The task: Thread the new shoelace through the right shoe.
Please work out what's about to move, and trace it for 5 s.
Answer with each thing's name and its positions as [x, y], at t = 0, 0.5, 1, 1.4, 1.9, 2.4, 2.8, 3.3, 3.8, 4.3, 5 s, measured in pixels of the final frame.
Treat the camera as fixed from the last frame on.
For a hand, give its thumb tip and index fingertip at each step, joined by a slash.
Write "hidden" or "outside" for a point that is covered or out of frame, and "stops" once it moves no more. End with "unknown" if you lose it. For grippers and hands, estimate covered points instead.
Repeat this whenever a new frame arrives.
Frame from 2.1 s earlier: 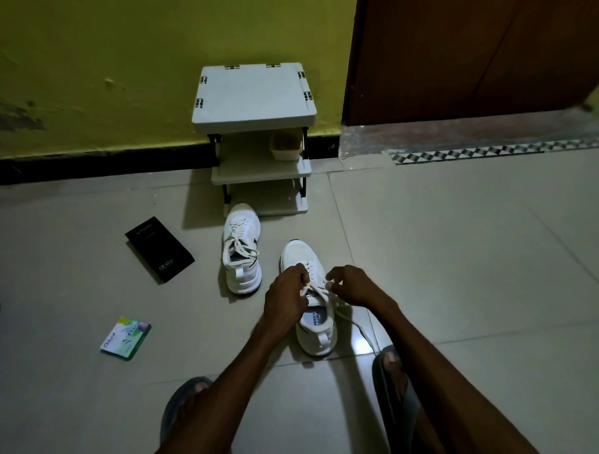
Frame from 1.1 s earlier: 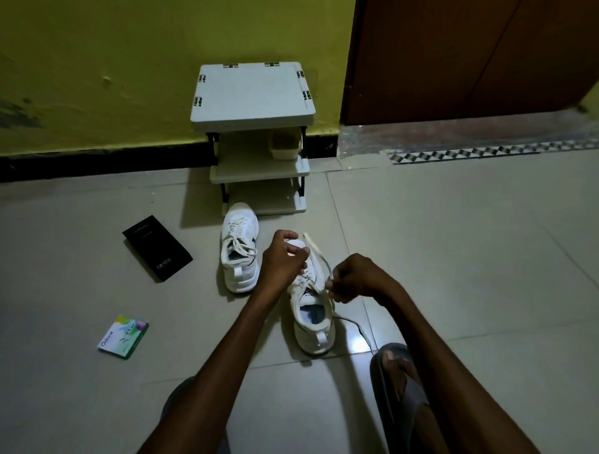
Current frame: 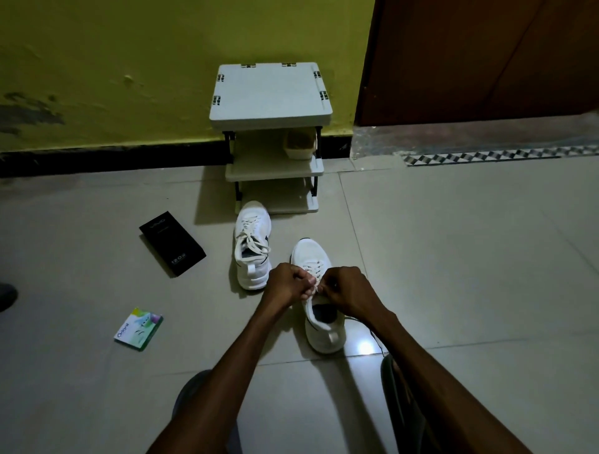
white shoelace: [314, 277] [314, 278] [314, 276] [314, 276] [313, 278] [314, 278] [314, 279] [303, 274] [310, 273] [312, 277] [312, 278]
left hand: [312, 278]/[312, 286] [318, 291]/[312, 288] [310, 302]/[308, 298] [309, 300]/[308, 298] [304, 293]/[308, 298] [309, 291]/[310, 293] [311, 293]/[308, 296] [262, 208]/[251, 196] [298, 199]/[298, 198] [314, 216]/[320, 212] [315, 214]/[319, 212]
right hand: [324, 288]/[328, 292] [320, 291]/[332, 298] [316, 301]/[326, 298] [316, 304]/[321, 302] [320, 301]/[325, 299] [319, 302]/[320, 301] [319, 294]/[322, 300] [317, 309]/[328, 297] [315, 303]/[334, 288] [339, 287]/[350, 296] [330, 303]/[331, 287]

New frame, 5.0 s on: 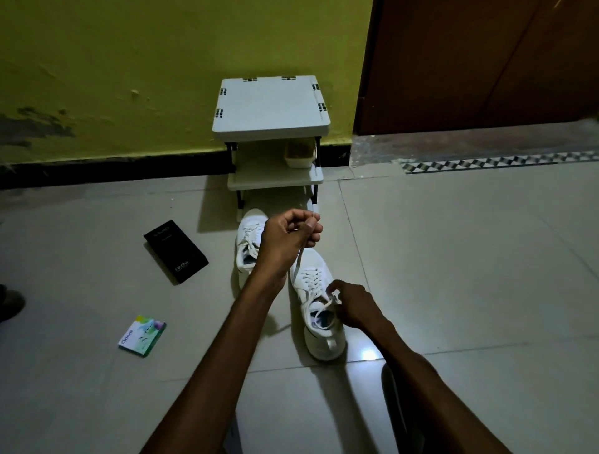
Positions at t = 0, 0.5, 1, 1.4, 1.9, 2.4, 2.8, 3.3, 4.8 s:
white shoelace: [312, 284] [312, 284] [315, 274] [315, 272] [315, 271] [309, 270] [306, 272] [310, 282] [307, 281]
left hand: [313, 221]/[317, 219] [312, 223]/[316, 221] [310, 208]/[312, 204] [308, 211]/[311, 207] [309, 206]/[311, 200] [302, 200]/[305, 196] [298, 203]/[300, 198] [306, 264]/[298, 253] [303, 288]/[305, 291]
right hand: [330, 308]/[331, 292] [342, 299]/[347, 300] [330, 235]/[327, 226] [333, 217]/[328, 224] [326, 213]/[324, 212] [314, 206]/[313, 205] [316, 212]/[312, 213] [324, 282]/[325, 262] [313, 283]/[323, 296]

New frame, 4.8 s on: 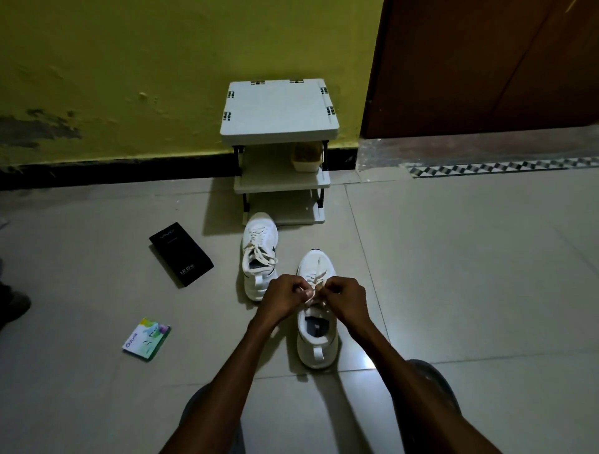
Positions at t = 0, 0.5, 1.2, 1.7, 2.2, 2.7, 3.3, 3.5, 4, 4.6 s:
left hand: [310, 294]/[312, 297] [314, 296]/[324, 296] [317, 296]/[324, 291] [316, 294]/[317, 294] [314, 291]/[305, 295] [315, 290]/[313, 291] [312, 258]/[306, 279] [310, 279]/[293, 296] [289, 292]/[289, 281] [310, 304]/[311, 303]
right hand: [321, 289]/[330, 303] [316, 286]/[325, 298] [320, 287]/[330, 298] [322, 295]/[322, 299] [328, 296]/[326, 299] [326, 293]/[325, 299] [327, 295]/[323, 297] [330, 292]/[327, 294] [340, 298]/[350, 298] [336, 303]/[336, 299]

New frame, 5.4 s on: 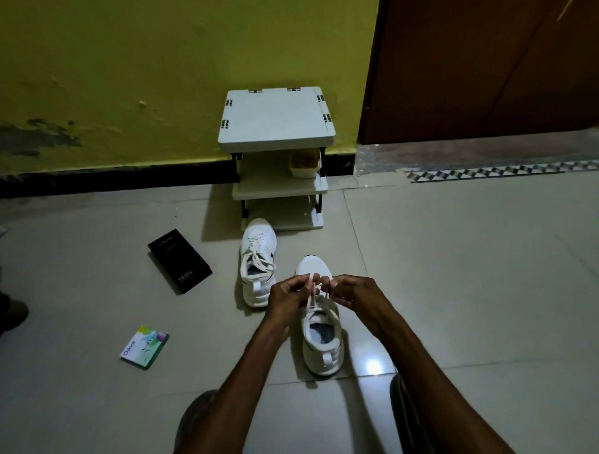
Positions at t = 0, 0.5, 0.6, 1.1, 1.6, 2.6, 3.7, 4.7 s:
white shoelace: [316, 289] [323, 289] [324, 290] [319, 291] [320, 293] [309, 297] [312, 303] [312, 303]
left hand: [313, 285]/[316, 277] [325, 297]/[322, 280] [320, 300]/[324, 280] [324, 295]/[323, 277] [313, 301]/[313, 281] [308, 296]/[325, 295] [302, 282]/[300, 298] [306, 296]/[306, 297]
right hand: [331, 283]/[324, 283] [327, 288]/[326, 288] [330, 295]/[324, 288] [326, 292]/[332, 279] [317, 303]/[329, 280] [315, 323]/[309, 294] [332, 296]/[331, 297] [329, 313]/[337, 315]

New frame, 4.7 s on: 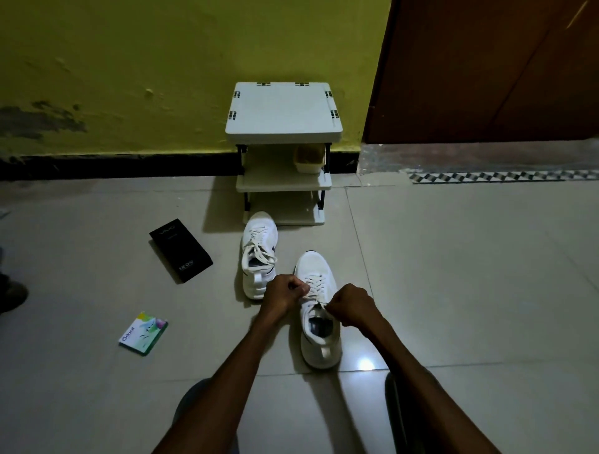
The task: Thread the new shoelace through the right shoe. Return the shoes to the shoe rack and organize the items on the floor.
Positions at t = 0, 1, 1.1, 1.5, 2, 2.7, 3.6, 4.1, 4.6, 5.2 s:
white sneaker (right foot): [318, 310] [318, 310] [318, 310] [318, 310] [318, 310] [304, 270] [304, 260] [317, 160] [301, 100] [296, 95]
white sneaker (left foot): [259, 256] [259, 256] [259, 256] [259, 256] [259, 256] [259, 253] [265, 258] [259, 158] [262, 103] [265, 96]
white shoelace: [315, 294] [314, 293] [314, 293] [315, 294] [315, 293] [297, 71] stops
left hand: [306, 290]/[306, 291] [306, 285]/[298, 298] [306, 282]/[296, 297] [298, 280]/[288, 283] [303, 279]/[296, 285] [267, 287]/[262, 257] [267, 272]/[271, 252] [263, 158]/[260, 123] [268, 103]/[264, 82] [269, 97]/[260, 61]
right hand: [328, 307]/[336, 309] [331, 285]/[321, 295] [332, 286]/[327, 302] [338, 294]/[335, 311] [325, 296]/[327, 314] [310, 302]/[302, 279] [308, 268]/[304, 250] [327, 162]/[320, 124] [306, 96]/[296, 71] [293, 91]/[294, 63]

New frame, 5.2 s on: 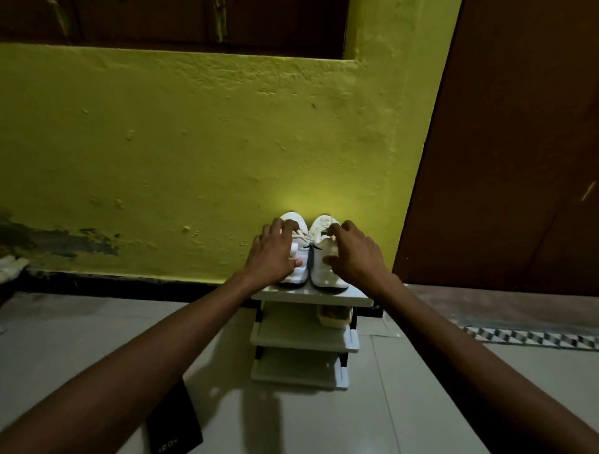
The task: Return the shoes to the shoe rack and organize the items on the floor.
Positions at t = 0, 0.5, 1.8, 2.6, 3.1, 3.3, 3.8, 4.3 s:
white sneaker (left foot): [295, 249] [291, 236] stops
black Vivo box: [174, 421] [174, 421] [184, 34] outside [327, 13] [329, 20] stops
small green and white box: outside outside [115, 80] outside [296, 43] [301, 39] [304, 37] [303, 33]
left hand: [301, 261]/[295, 228] [141, 415]/[134, 402] [108, 115]/[141, 98] outside [285, 59]/[301, 56] [296, 57]/[304, 51] [303, 52]/[305, 54] [301, 49]/[305, 49]
right hand: [325, 259]/[329, 234] [194, 396]/[215, 376] [174, 55]/[227, 68] outside [309, 27]/[333, 34] [315, 33]/[333, 42] [316, 36]/[331, 43] [316, 39]/[333, 41]

